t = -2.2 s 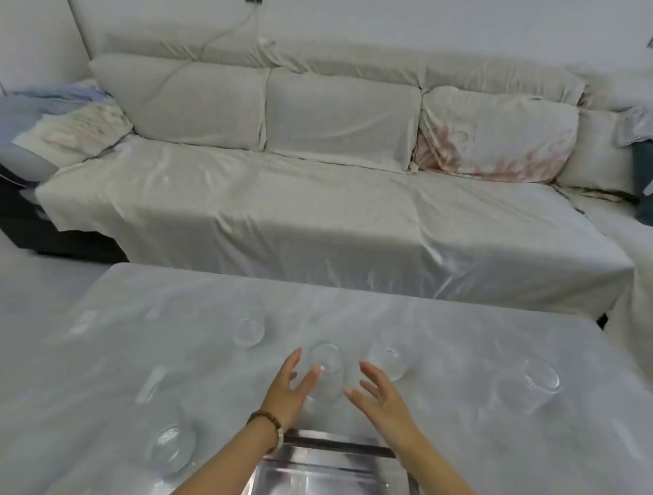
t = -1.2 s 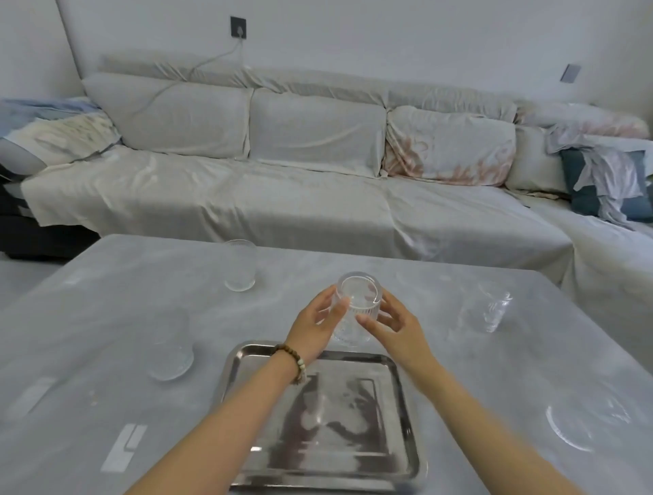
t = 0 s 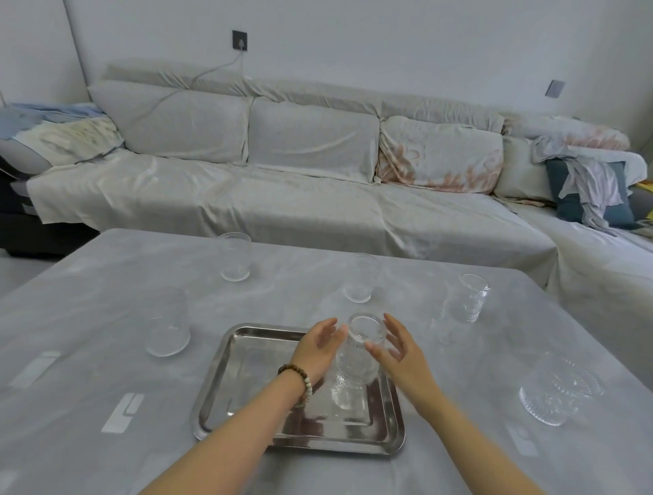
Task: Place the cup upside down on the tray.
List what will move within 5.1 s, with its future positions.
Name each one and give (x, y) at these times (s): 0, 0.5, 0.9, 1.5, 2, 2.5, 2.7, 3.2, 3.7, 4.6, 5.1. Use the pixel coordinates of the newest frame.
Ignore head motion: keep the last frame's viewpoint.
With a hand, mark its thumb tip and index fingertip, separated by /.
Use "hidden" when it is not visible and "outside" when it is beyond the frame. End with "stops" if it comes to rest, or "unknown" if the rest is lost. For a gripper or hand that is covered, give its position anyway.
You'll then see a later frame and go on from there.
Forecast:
clear ribbed glass cup: (164, 322) (164, 322) (173, 323) (218, 295) (313, 299) (324, 338) (322, 342) (322, 346) stops
clear ribbed glass cup: (360, 278) (360, 278) (360, 278) (360, 278) (360, 278) (360, 278) (360, 278) (360, 278) (360, 278) (360, 278) (352, 265)
left hand: (347, 325)/(339, 317) (188, 301)/(170, 277) (184, 318)/(149, 287) (199, 271)/(191, 268) (280, 292)/(275, 291) (294, 308)/(297, 309) (298, 313)/(304, 315) (321, 331)/(313, 315) (334, 337)/(318, 307) (324, 273)/(318, 273) (321, 260)/(320, 268)
right hand: (364, 346)/(380, 314) (253, 314)/(271, 281) (195, 328)/(216, 300) (226, 294)/(224, 289) (306, 307)/(333, 281) (315, 345)/(328, 297) (312, 345)/(324, 298) (341, 350)/(347, 300) (356, 360)/(364, 311) (358, 267)/(381, 251) (355, 252)/(371, 244)

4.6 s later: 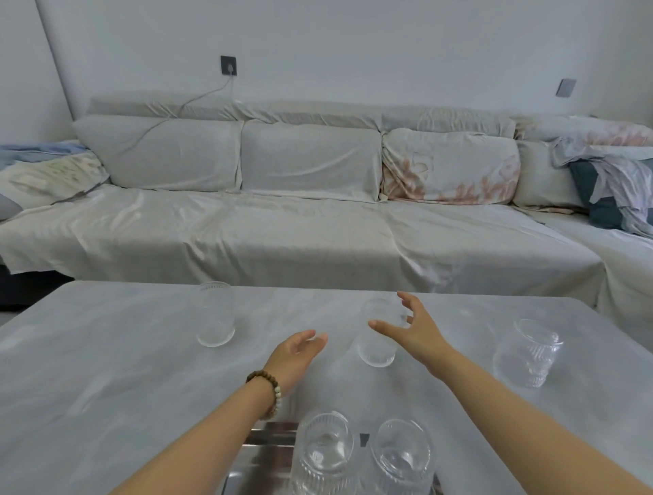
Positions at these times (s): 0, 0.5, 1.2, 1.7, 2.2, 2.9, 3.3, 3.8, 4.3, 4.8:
clear ribbed glass cup: (326, 455) (326, 455) (326, 455) (326, 455) (328, 461) (327, 471) (330, 462) stops
clear ribbed glass cup: (381, 334) (362, 319) (226, 380) (235, 447) (253, 459) (258, 454) (251, 443) stops
left hand: (323, 332)/(315, 328) (318, 318)/(318, 325) (179, 361)/(211, 335) (248, 451)/(232, 392) (272, 476)/(255, 406) (272, 467)/(253, 404) (275, 428)/(251, 364) (521, 444)/(459, 365) outside/(547, 433) outside/(587, 480)
right hand: (370, 320)/(398, 291) (364, 305)/(385, 286) (281, 435)/(295, 374) (297, 476)/(305, 417) (298, 473)/(305, 413) (298, 473)/(305, 414) (333, 441)/(337, 379) outside/(652, 397) outside outside

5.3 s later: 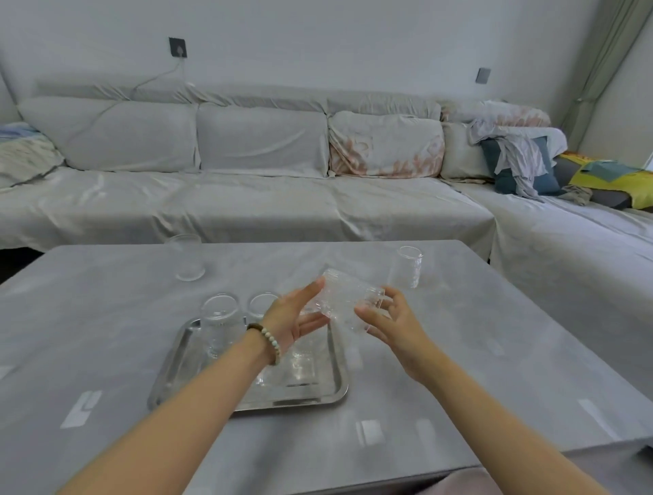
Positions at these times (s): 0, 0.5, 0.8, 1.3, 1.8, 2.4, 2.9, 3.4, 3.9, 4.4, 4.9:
clear ribbed glass cup: (348, 300) (307, 335) (309, 354) (311, 358) stops
clear ribbed glass cup: (406, 267) (406, 267) (406, 267) (406, 267) (406, 267) (406, 267) (407, 264) (406, 248) (337, 230) (248, 309) (253, 346)
left hand: (327, 281)/(331, 287) (311, 329)/(295, 297) (318, 349)/(305, 313) (318, 350)/(307, 316) (306, 331)/(300, 310) (356, 249)/(340, 243) (401, 247)/(399, 249) (403, 234)/(395, 232) (338, 210)/(337, 201) (247, 292)/(250, 266) (252, 337)/(245, 309)
right hand: (352, 311)/(366, 289) (320, 309)/(298, 317) (324, 318)/(300, 323) (319, 333)/(307, 335) (322, 333)/(312, 336) (418, 253)/(427, 249) (412, 257)/(412, 248) (413, 236)/(413, 228) (351, 213)/(347, 199) (254, 291)/(252, 267) (279, 334)/(279, 318)

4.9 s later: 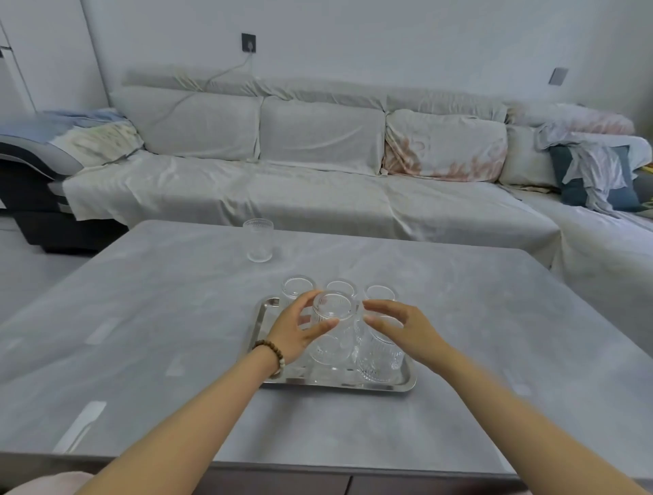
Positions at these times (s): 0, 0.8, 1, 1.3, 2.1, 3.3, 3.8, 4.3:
clear ribbed glass cup: (333, 328) (338, 343) stops
clear ribbed glass cup: (259, 240) (259, 240) (259, 240) (259, 240) (259, 240) (272, 218) (281, 299) (288, 340)
left hand: (338, 318)/(328, 292) (347, 337)/(336, 307) (347, 337)/(335, 307) (319, 303)/(317, 287) (256, 235)/(241, 225) (246, 201)/(255, 209) (257, 293)/(264, 291) (277, 317)/(282, 318)
right hand: (363, 318)/(359, 305) (356, 337)/(353, 324) (354, 335)/(352, 323) (353, 308)/(349, 296) (271, 252)/(282, 236) (284, 223)/(291, 210) (283, 302)/(292, 263) (283, 346)/(287, 298)

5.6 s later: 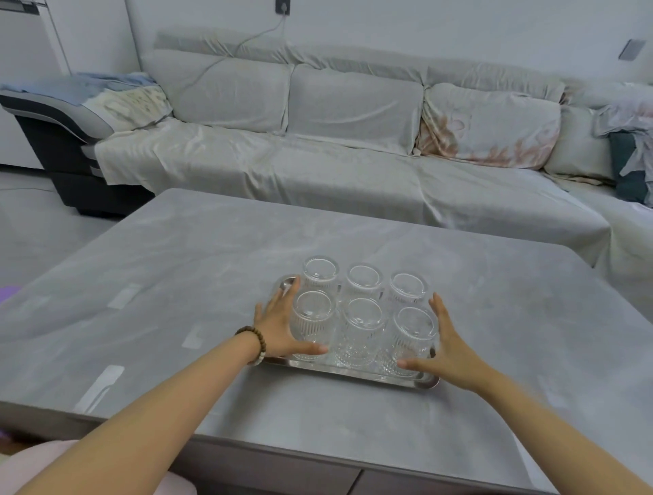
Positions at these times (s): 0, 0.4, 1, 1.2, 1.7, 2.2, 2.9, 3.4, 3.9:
clear ribbed glass cup: (410, 342) (409, 339) (397, 335) stops
left hand: (326, 348)/(297, 276) (325, 351)/(297, 279) (318, 346)/(292, 281) (317, 345)/(291, 280) (318, 346)/(295, 277) (347, 329)/(344, 261) (354, 334)/(356, 279) (357, 303)/(353, 271) (353, 300)/(349, 271)
right hand: (396, 365)/(430, 292) (389, 375)/(413, 298) (374, 367)/(404, 292) (374, 365)/(405, 293) (372, 367)/(397, 307) (387, 358)/(393, 281) (393, 359)/(379, 296) (384, 284)/(391, 262) (375, 288)/(388, 268)

